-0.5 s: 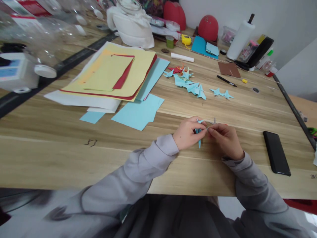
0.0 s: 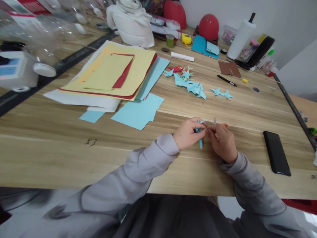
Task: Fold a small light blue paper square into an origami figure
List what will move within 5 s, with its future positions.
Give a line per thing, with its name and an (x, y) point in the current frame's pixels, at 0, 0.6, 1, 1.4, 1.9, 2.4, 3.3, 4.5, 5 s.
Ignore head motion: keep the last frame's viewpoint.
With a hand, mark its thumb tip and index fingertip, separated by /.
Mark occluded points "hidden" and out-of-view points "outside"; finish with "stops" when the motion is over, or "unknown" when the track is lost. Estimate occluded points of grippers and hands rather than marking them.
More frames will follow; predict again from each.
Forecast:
light blue origami figure: (200, 133) (200, 131) (202, 129) (202, 130) (202, 132) (203, 132) (201, 124) (214, 133) (214, 133)
left hand: (206, 130)/(209, 134) (207, 126)/(210, 129) (207, 127)/(210, 129) (208, 130)/(212, 130) (208, 132)/(210, 133) (209, 133)/(211, 134) (206, 123)/(205, 122) (207, 130)/(212, 128) (208, 129)/(207, 127)
right hand: (210, 130)/(206, 132) (209, 134)/(202, 130) (213, 124)/(211, 129) (210, 128)/(208, 132) (209, 128)/(209, 132) (209, 128)/(211, 133) (206, 131)/(207, 131) (217, 126)/(217, 126) (217, 125)/(217, 126)

